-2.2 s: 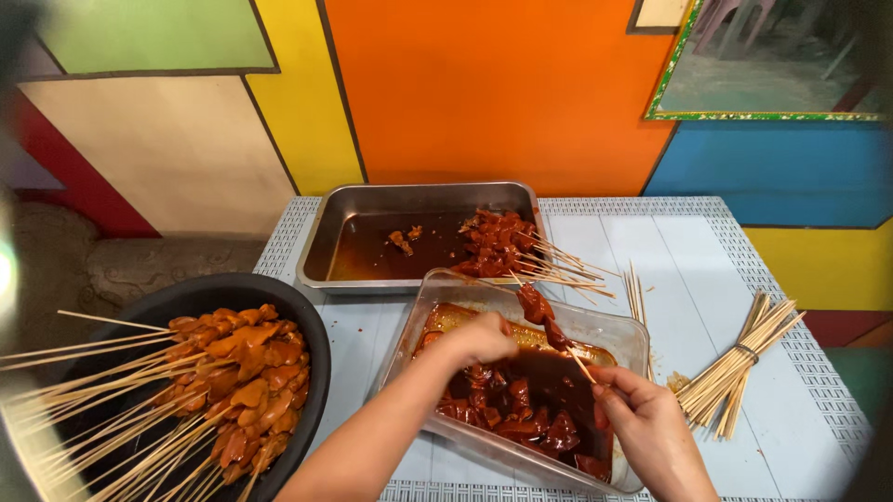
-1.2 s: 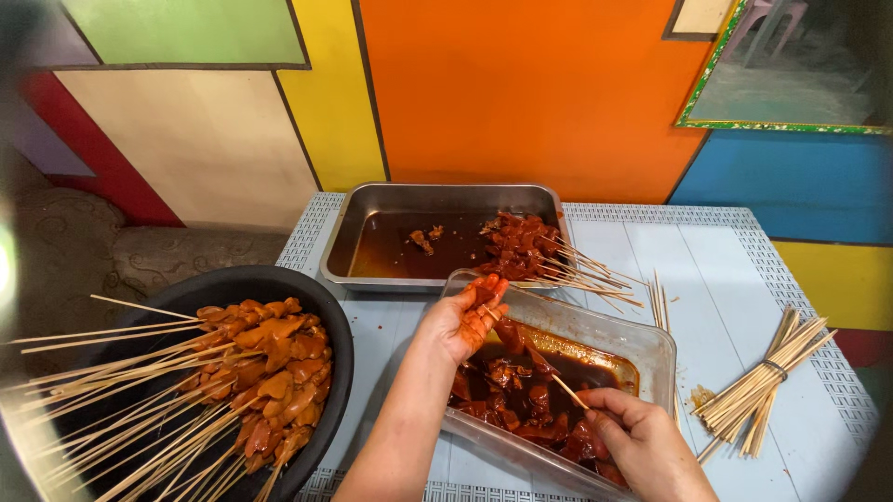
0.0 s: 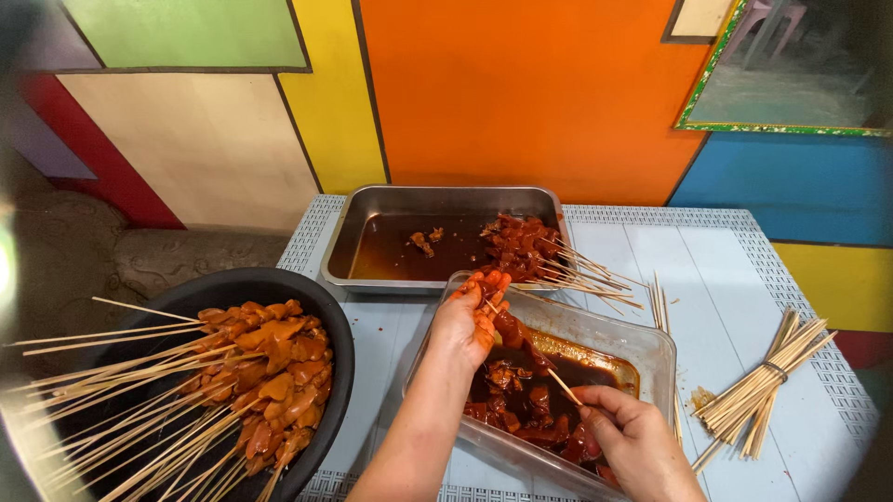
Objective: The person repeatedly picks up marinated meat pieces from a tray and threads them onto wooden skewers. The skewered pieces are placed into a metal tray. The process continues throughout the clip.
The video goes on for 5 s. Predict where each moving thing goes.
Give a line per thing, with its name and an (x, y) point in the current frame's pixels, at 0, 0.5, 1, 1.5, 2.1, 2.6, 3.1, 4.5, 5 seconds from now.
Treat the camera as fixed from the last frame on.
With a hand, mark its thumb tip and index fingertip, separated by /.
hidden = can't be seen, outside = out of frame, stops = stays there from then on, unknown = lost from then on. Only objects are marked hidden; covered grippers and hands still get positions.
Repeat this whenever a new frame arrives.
wooden skewer loaded with meat: (533, 354) (529, 351) (526, 348) (523, 345) (516, 342) (539, 278) (539, 278) hidden hidden
wooden skewer: hidden hidden hidden hidden hidden hidden hidden (691, 311) (571, 363)
marinated meat piece: (490, 287) (496, 291) (503, 301) (499, 300) (485, 295) hidden hidden hidden hidden
marinated meat piece: hidden hidden hidden hidden hidden hidden hidden (549, 339) (515, 332)
left hand: (473, 285)/(483, 276) (480, 288)/(486, 275) (494, 298)/(499, 284) (482, 285)/(508, 292) (491, 298)/(498, 301) (516, 307)/(504, 302) (522, 397)/(524, 362) (561, 336)/(565, 334) (504, 307)/(518, 308)
right hand: (584, 411)/(577, 403) (575, 411)/(569, 398) (564, 403)/(556, 395) (559, 399)/(551, 388) (554, 406)/(545, 386) (592, 310)/(578, 296) (657, 247)/(654, 241) (701, 343)/(688, 320) (628, 412)/(611, 391)

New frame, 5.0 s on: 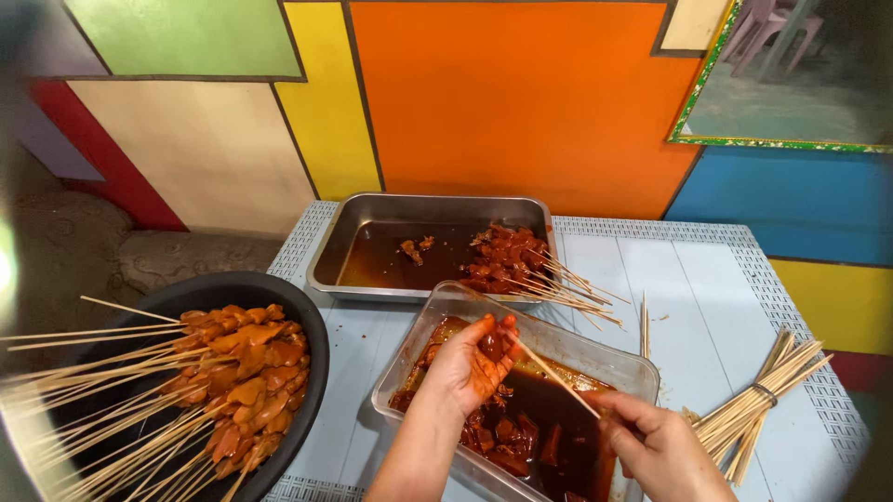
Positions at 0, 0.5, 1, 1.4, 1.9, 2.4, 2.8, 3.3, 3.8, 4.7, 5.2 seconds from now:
wooden skewer: (553, 375) (546, 382) (546, 381) (544, 379) (538, 376) (536, 376) (534, 375) (529, 370) (533, 334) (560, 338) (555, 338)
marinated meat piece: (495, 342) (497, 336) (497, 331) (501, 330) (511, 330) (512, 332) (511, 331) (494, 321) (537, 337) (560, 338) (556, 341)
left hand: (485, 316)/(499, 318) (480, 317)/(490, 316) (481, 315)/(491, 310) (484, 317)/(491, 309) (495, 320)/(506, 311) (496, 311)/(509, 311) (493, 308)/(509, 313) (475, 296)/(493, 300) (520, 317)/(542, 320) (542, 451)/(557, 429) (514, 468)/(515, 458)
right hand: (606, 428)/(592, 405) (595, 428)/(585, 401) (595, 427)/(583, 403) (588, 424)/(580, 401) (570, 419)/(558, 397) (566, 418)/(553, 393) (564, 414)/(549, 388) (555, 409)/(547, 395) (570, 387)/(563, 367) (612, 402)/(594, 377) (605, 401)/(594, 381)

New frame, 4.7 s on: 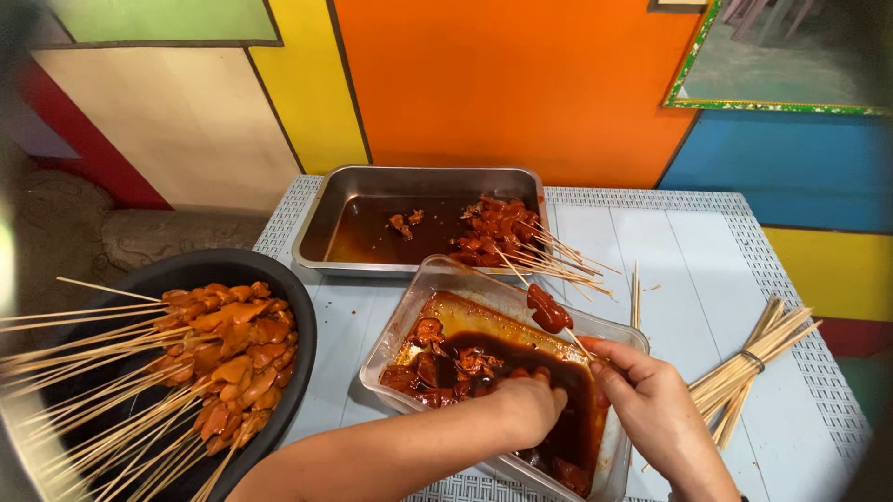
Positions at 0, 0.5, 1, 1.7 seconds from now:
wooden skewer: (548, 310) (543, 309) (536, 318) (533, 360)
marinated meat piece: (548, 310) (545, 312) (537, 322) (537, 362)
marinated meat piece: hidden hidden (485, 334) (457, 299)
left hand: (531, 421)/(547, 399) (504, 437)/(505, 427) (493, 309)/(503, 321) (448, 292)/(453, 283)
right hand: (600, 372)/(582, 347) (593, 371)/(582, 352) (585, 381)/(575, 358) (599, 416)/(585, 394)

